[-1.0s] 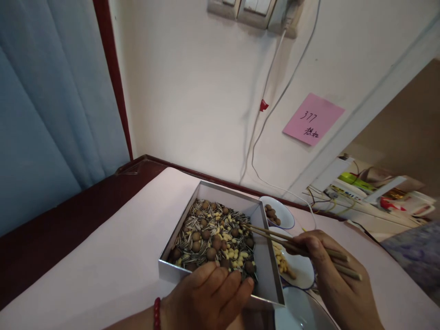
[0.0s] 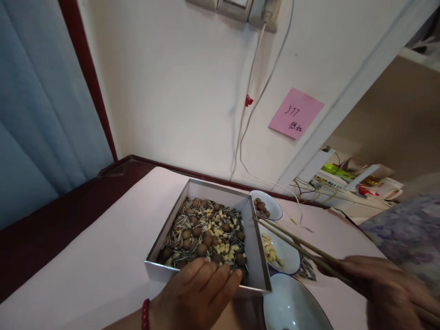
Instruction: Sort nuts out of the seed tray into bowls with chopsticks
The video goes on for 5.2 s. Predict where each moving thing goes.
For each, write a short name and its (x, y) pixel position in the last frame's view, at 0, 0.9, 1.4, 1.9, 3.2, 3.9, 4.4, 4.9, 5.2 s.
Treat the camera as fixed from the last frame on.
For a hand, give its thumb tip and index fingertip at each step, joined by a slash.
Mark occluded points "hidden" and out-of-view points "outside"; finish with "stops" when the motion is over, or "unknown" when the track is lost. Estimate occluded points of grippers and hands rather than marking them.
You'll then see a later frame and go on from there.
pair of wooden chopsticks: (333, 267) (274, 231) hidden hidden (261, 221) (326, 260) (381, 273) (333, 248) (266, 220)
right hand: (368, 279)/(353, 272) (276, 225)/(271, 232) unknown

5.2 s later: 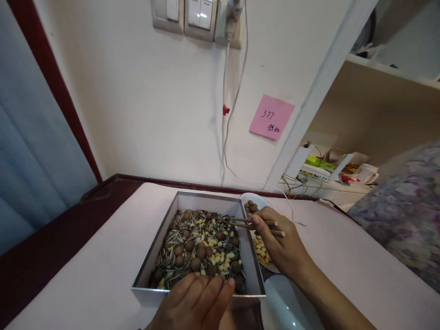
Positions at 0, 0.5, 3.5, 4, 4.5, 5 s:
pair of wooden chopsticks: (254, 225) (256, 226) (311, 247) (412, 286) (280, 252) (243, 236)
right hand: (253, 217)/(253, 229) (259, 218)/(258, 231) (312, 239)/(303, 250) (437, 291)/(406, 282) (284, 247)/(276, 258) (240, 229)/(243, 243)

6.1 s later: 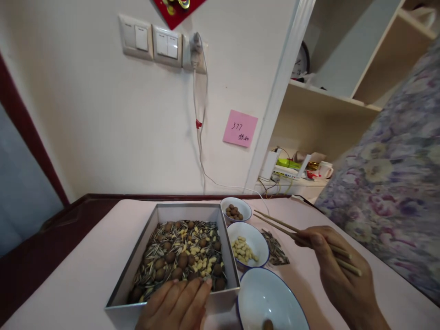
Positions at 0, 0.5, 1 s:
pair of wooden chopsticks: (306, 240) (225, 230) (218, 227)
right hand: (311, 236)/(300, 235) (224, 224)/(224, 236) (218, 218)/(221, 232)

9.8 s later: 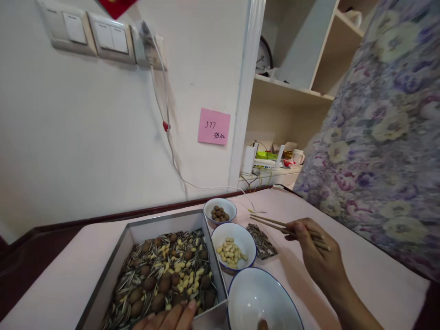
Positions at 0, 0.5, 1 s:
pair of wooden chopsticks: (289, 230) (252, 235) (198, 239)
right hand: (297, 223)/(289, 229) (258, 228)/(246, 234) (196, 231)/(202, 244)

